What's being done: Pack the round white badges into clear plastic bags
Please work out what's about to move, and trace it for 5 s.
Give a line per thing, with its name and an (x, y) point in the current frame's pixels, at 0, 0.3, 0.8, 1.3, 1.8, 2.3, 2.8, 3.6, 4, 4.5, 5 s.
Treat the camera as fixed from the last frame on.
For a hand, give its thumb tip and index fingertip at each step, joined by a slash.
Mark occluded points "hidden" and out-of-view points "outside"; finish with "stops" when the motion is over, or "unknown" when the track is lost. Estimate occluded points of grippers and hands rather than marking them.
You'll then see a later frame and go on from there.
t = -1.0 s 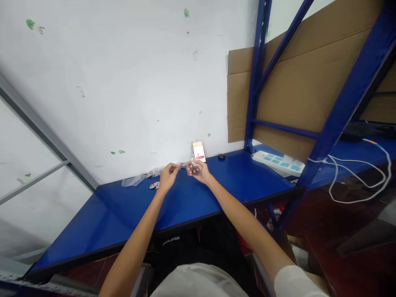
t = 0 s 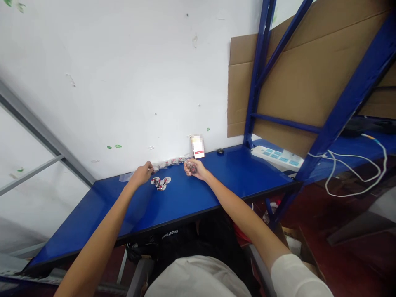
clear plastic bag: (191, 167) (188, 166) (188, 166) (190, 165) (191, 165) (192, 167) (195, 165) (186, 164) (180, 167) stops
round white badge: (152, 169) (179, 156) (188, 154) (190, 160) (189, 161) (190, 165) (193, 164) (187, 165) (182, 170) stops
left hand: (155, 170)/(154, 171) (178, 156)/(176, 156) (188, 154)/(186, 154) (188, 160)/(189, 160) (188, 159)/(190, 159) (191, 161)/(192, 163) (193, 163)/(194, 164) (190, 171)/(187, 169) (185, 171)/(183, 171) (184, 171)/(182, 170) (183, 170)/(180, 168)
right hand: (187, 160)/(186, 166) (188, 161)/(185, 167) (188, 159)/(184, 167) (190, 155)/(185, 166) (190, 155)/(184, 164) (190, 156)/(185, 165) (190, 155)/(188, 164) (188, 162)/(185, 161) (185, 167)/(182, 163) stops

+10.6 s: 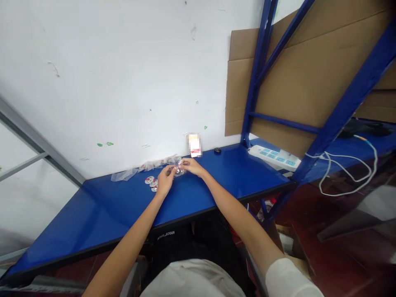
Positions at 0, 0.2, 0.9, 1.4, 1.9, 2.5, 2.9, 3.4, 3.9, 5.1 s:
left hand: (176, 169)/(176, 169) (174, 169)/(175, 169) (172, 169)/(174, 168) (174, 170)/(175, 170) (174, 171)/(176, 171) (173, 171)/(174, 171) (171, 171)/(171, 175) (171, 172)/(168, 173) (172, 173)/(173, 172) (172, 177)/(173, 173)

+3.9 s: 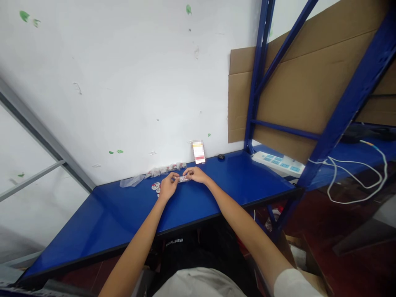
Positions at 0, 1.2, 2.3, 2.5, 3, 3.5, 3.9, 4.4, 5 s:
right hand: (185, 178)/(183, 177) (187, 178)/(187, 178) (186, 178)/(186, 179) (186, 179)/(184, 177) (185, 178)/(183, 178) (185, 175)/(183, 176) (186, 171)/(186, 168) (183, 171)/(182, 170) (183, 171)/(184, 173)

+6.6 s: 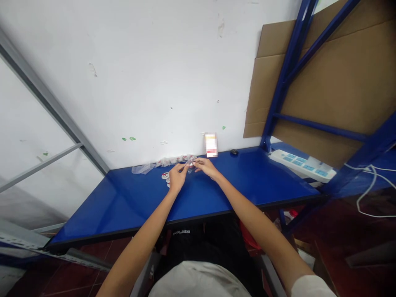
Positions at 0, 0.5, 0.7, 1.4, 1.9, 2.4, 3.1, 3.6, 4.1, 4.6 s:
clear plastic bag: (191, 166) (196, 166) (196, 167) (198, 169) (197, 168) (198, 169) (198, 168) (198, 168) (201, 156) (199, 157)
round white badge: (191, 166) (196, 166) (196, 167) (198, 169) (198, 168) (198, 170) (198, 169) (198, 169) (201, 156) (200, 157)
left hand: (188, 165)/(191, 167) (193, 167)/(195, 171) (193, 167)/(195, 172) (194, 167)/(193, 169) (194, 168)/(192, 171) (193, 169)/(192, 170) (194, 168)/(193, 171) (194, 169)/(193, 172) (195, 154)/(196, 155) (191, 154)/(190, 154)
right hand: (192, 164)/(192, 164) (195, 162)/(195, 163) (195, 162)/(197, 162) (194, 165)/(197, 164) (195, 165)/(196, 165) (195, 165)/(196, 165) (195, 165)/(197, 164) (195, 163)/(195, 162) (209, 158)/(208, 153) (208, 162)/(203, 158)

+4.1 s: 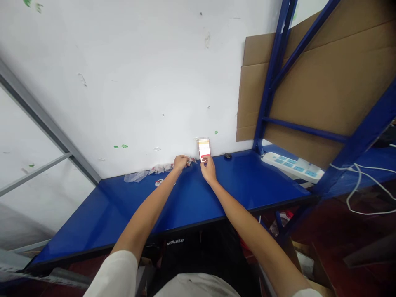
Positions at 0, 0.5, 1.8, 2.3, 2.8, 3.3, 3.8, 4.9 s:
clear plastic bag: hidden hidden (141, 174) (143, 168) (194, 175) (195, 176) (192, 177) (192, 177)
round white badge: hidden hidden (170, 184) (170, 184) (170, 184) (170, 184) (172, 183) (185, 177)
left hand: (189, 160)/(190, 161) (184, 160)/(184, 159) (142, 177)/(141, 176) (143, 164)/(146, 163) (193, 178)/(196, 171) (168, 178)/(171, 179) (172, 185)/(173, 182) (185, 174)/(184, 175)
right hand: (203, 163)/(202, 159) (201, 167)/(197, 164) (194, 174)/(189, 175) (194, 172)/(188, 172) (203, 174)/(193, 172) (199, 169)/(195, 170) (196, 174)/(192, 179) (196, 179)/(188, 175)

